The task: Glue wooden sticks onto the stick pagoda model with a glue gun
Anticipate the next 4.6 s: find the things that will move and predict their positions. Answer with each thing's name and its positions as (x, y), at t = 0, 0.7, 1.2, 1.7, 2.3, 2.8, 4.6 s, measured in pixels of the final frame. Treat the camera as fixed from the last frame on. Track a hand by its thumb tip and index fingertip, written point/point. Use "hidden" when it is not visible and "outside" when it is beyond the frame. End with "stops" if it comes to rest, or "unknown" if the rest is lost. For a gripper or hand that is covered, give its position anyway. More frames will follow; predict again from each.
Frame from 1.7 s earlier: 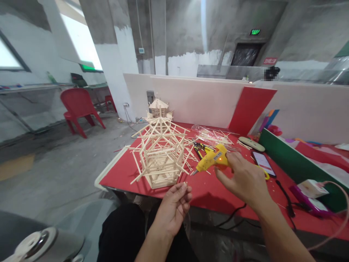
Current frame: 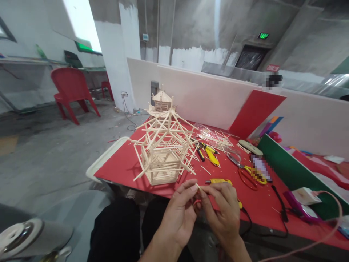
short wooden stick piece: (198, 186) (200, 203) (202, 175) (194, 172) (194, 171) (194, 171) hidden
left hand: (196, 189)/(193, 182) (201, 197)/(199, 202) (196, 187)/(198, 185) (188, 171)/(192, 169) (190, 170)/(194, 167) (191, 169)/(193, 167) (146, 184)/(145, 172)
right hand: (204, 193)/(202, 189) (206, 202)/(205, 208) (209, 181)/(208, 180) (199, 176)/(198, 174) (199, 178)/(199, 172) (198, 178)/(199, 173) (175, 204)/(173, 187)

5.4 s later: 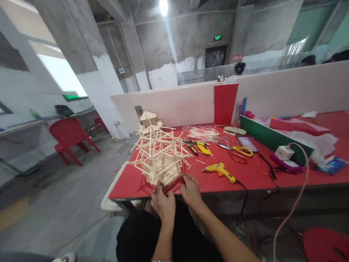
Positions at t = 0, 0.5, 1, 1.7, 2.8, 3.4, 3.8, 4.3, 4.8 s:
large stick pagoda frame: (160, 156) (160, 157) (158, 157) (151, 156) stops
right hand: (185, 186)/(180, 176) (188, 178)/(182, 171) (186, 181)/(183, 171) (177, 177)/(175, 166) (183, 146)/(183, 144) (180, 143)/(180, 141) (174, 145)/(173, 142) (179, 143)/(180, 141) (189, 169)/(184, 168)

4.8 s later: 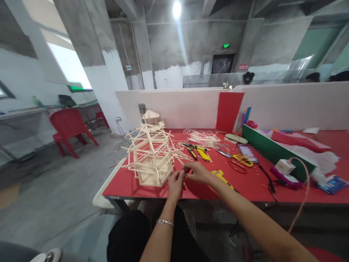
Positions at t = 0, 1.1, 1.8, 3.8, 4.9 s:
yellow hot glue gun: (219, 175) (219, 175) (219, 175) (218, 178) (211, 159)
short wooden stick piece: hidden hidden hidden (152, 187) (181, 187)
left hand: (184, 171)/(185, 175) (182, 169)/(182, 169) (184, 170)/(182, 169) (157, 188)/(156, 190) (180, 186)/(177, 186)
right hand: (188, 173)/(183, 171) (181, 146)/(181, 144) unknown

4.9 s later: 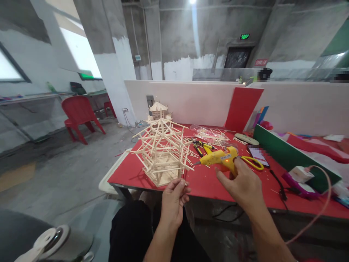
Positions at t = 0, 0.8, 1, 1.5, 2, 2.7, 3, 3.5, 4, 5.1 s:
yellow hot glue gun: (221, 157) (212, 155) (212, 155) (213, 156) (215, 156) (214, 156) (217, 158) (229, 162) (231, 176) (231, 176)
short wooden stick piece: (186, 183) (186, 182) (187, 182) (186, 182) (186, 183) (187, 184) (187, 184) (189, 185) (197, 181) (193, 169)
left hand: (185, 182)/(182, 182) (189, 185)/(186, 183) (189, 185)/(186, 184) (188, 186)/(185, 185) (189, 186)/(186, 185) (189, 187)/(186, 186) (190, 187)/(187, 186) (191, 187)/(189, 187) (196, 183)/(197, 186) (190, 175)/(192, 172)
right hand: (218, 170)/(230, 172) (221, 164)/(225, 159) (221, 164)/(225, 160) (222, 165)/(226, 162) (225, 166)/(229, 162) (219, 165)/(225, 162) (222, 167)/(230, 164) (226, 174)/(234, 174) (212, 191)/(211, 183) (198, 172)/(198, 169)

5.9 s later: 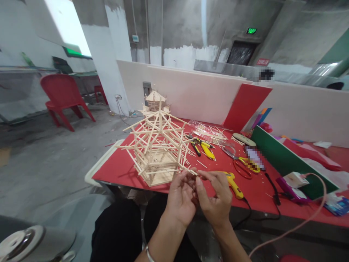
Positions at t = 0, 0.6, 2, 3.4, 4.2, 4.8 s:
right hand: (200, 181)/(200, 173) (200, 179)/(200, 175) (198, 180)/(197, 173) (175, 226)/(172, 210) (197, 192)/(191, 187) (203, 164)/(203, 164)

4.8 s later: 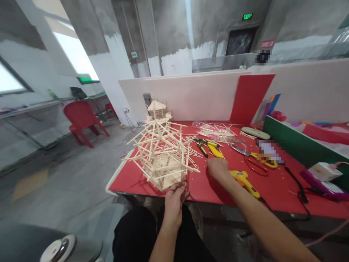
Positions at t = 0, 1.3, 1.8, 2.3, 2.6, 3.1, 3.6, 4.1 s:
thin wooden stick: (207, 161) (198, 191) (195, 187) (201, 184) (195, 181) (190, 164) stops
left hand: (185, 186)/(184, 184) (189, 188)/(190, 186) (191, 182)/(191, 181) (202, 180)/(199, 179) (195, 177)/(192, 182) (192, 165)/(192, 168) (190, 162)/(191, 162) (190, 163)/(188, 160)
right hand: (211, 165)/(211, 165) (202, 198)/(197, 196) (198, 196)/(194, 190) (209, 186)/(204, 183) (208, 181)/(203, 178) (200, 162)/(200, 164) (193, 145)/(194, 143) (192, 152)/(190, 153)

